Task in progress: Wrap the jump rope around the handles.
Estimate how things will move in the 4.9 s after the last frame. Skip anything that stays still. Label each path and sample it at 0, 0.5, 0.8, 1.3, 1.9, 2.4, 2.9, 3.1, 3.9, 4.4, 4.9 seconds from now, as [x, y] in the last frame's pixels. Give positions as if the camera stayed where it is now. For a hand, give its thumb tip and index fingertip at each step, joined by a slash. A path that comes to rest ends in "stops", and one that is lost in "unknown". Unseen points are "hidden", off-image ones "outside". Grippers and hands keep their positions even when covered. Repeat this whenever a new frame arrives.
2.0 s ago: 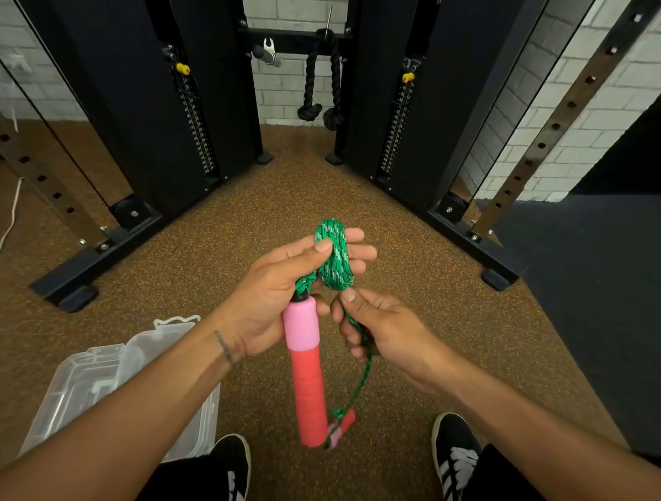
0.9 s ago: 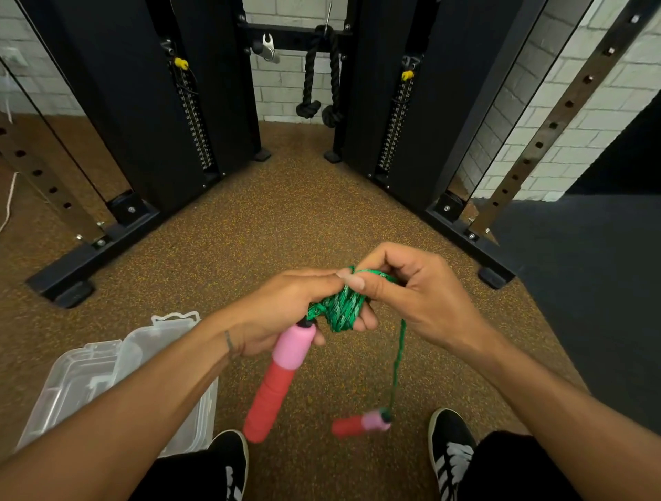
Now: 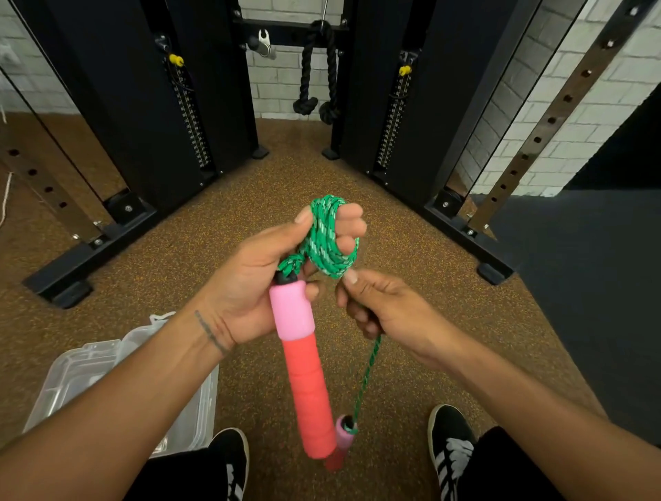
green jump rope with red and pink handles: [315, 274] [316, 287] [332, 298] [335, 309] [336, 291] [327, 280] [320, 272] [318, 275] [340, 329] [335, 332] [341, 325]
left hand: [317, 218]/[363, 217] [337, 258]/[353, 246] [349, 266]/[367, 275] [359, 273]/[385, 290] [339, 243]/[378, 252] [327, 232]/[351, 229] [321, 231]/[336, 219] [328, 244]/[338, 229] [341, 368]/[342, 352] [341, 368]/[338, 353] [340, 358]/[335, 347]
right hand: [345, 273]/[340, 306] [335, 301]/[334, 313] [360, 261]/[356, 267] [369, 253]/[358, 263] [357, 264]/[343, 273] [335, 297]/[324, 307] [323, 321]/[308, 304] [322, 327]/[309, 312] [339, 357]/[329, 294] [337, 368]/[320, 307] [339, 348]/[350, 313]

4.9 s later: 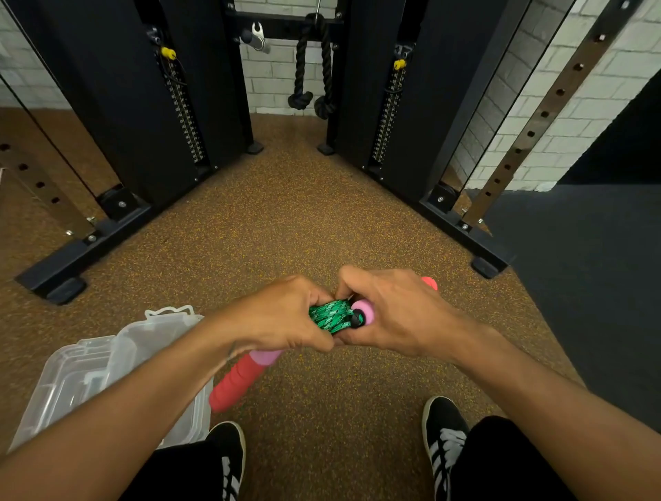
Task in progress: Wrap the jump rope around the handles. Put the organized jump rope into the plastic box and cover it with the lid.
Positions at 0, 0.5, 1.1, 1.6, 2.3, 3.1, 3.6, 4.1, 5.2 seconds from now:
green jump rope with red and pink handles: [333, 316] [338, 304] [335, 303] [330, 301] [236, 301] [178, 357] [186, 369] [200, 382] [192, 373]
left hand: [332, 349]/[327, 338] [342, 310]/[338, 279] [327, 286]/[334, 254] [322, 304]/[330, 277] [192, 302]/[192, 280] [131, 354]/[125, 341] [143, 357]/[149, 344] [163, 355]/[161, 343] [162, 382]/[165, 370]
right hand: [331, 339]/[342, 304] [342, 300]/[348, 291] [331, 289]/[328, 266] [319, 306]/[325, 286] [213, 302]/[203, 290] [142, 353]/[142, 344] [153, 360]/[160, 353] [164, 354]/[175, 347] [179, 360]/[181, 364]

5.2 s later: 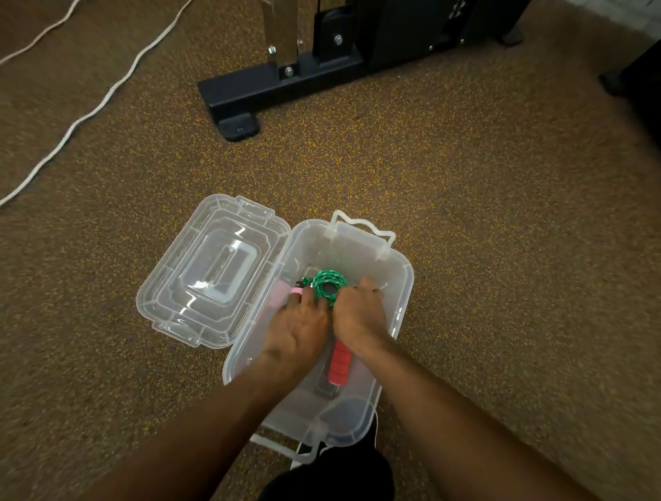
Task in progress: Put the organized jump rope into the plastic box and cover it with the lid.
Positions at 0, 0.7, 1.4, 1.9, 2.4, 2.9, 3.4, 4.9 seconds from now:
green jump rope with red and pink handles: [326, 294] [330, 302] [336, 313] stops
clear plastic lid with white handle: [215, 270] [215, 270] [212, 271] [219, 266] [184, 257] [218, 257] [293, 311] [322, 328]
left hand: [322, 311]/[325, 294] [322, 308]/[321, 304] [171, 297]/[131, 308] [152, 298]/[147, 304] [92, 294]/[125, 269] [83, 320]/[146, 301] [264, 423]/[262, 391] [358, 315]/[332, 267]
right hand: [347, 294]/[342, 295] [318, 277]/[314, 278] [262, 218]/[270, 211] [267, 223]/[271, 214] [261, 184]/[259, 192] [296, 125]/[299, 190] [351, 178]/[330, 196] [371, 234]/[389, 251]

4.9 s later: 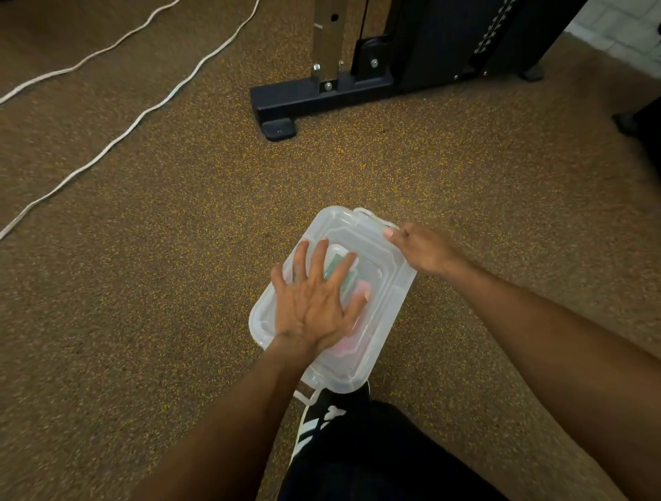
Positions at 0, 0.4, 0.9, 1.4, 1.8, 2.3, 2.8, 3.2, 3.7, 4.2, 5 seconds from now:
left hand: [366, 286]/[349, 247] [335, 258]/[327, 224] [336, 258]/[323, 220] [397, 278]/[390, 234] [403, 282]/[391, 233] [404, 282]/[392, 233] [403, 284]/[387, 235] [370, 271]/[366, 234] [297, 320]/[293, 289] [295, 321]/[262, 294] [275, 392]/[291, 336]
right hand: [384, 225]/[398, 243] [386, 227]/[389, 246] [403, 250]/[401, 247] [403, 211]/[386, 239] [397, 221]/[385, 218] [395, 223]/[383, 218] [387, 233]/[383, 214] [386, 294]/[384, 253] [355, 359]/[324, 322] [345, 380]/[315, 328] [363, 377]/[315, 327]

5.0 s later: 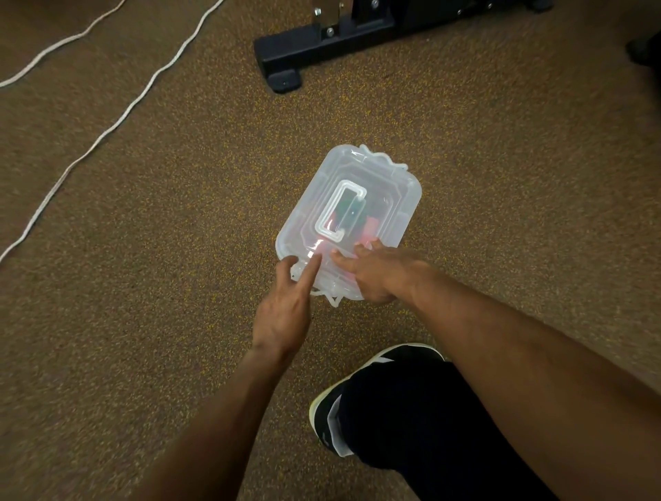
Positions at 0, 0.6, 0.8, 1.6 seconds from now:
left hand: [302, 298]/[312, 251] [317, 290]/[337, 238] [319, 283]/[340, 237] [333, 273]/[350, 231]
right hand: [374, 280]/[332, 245] [372, 280]/[334, 248] [374, 279]/[332, 248] [369, 275]/[353, 249]

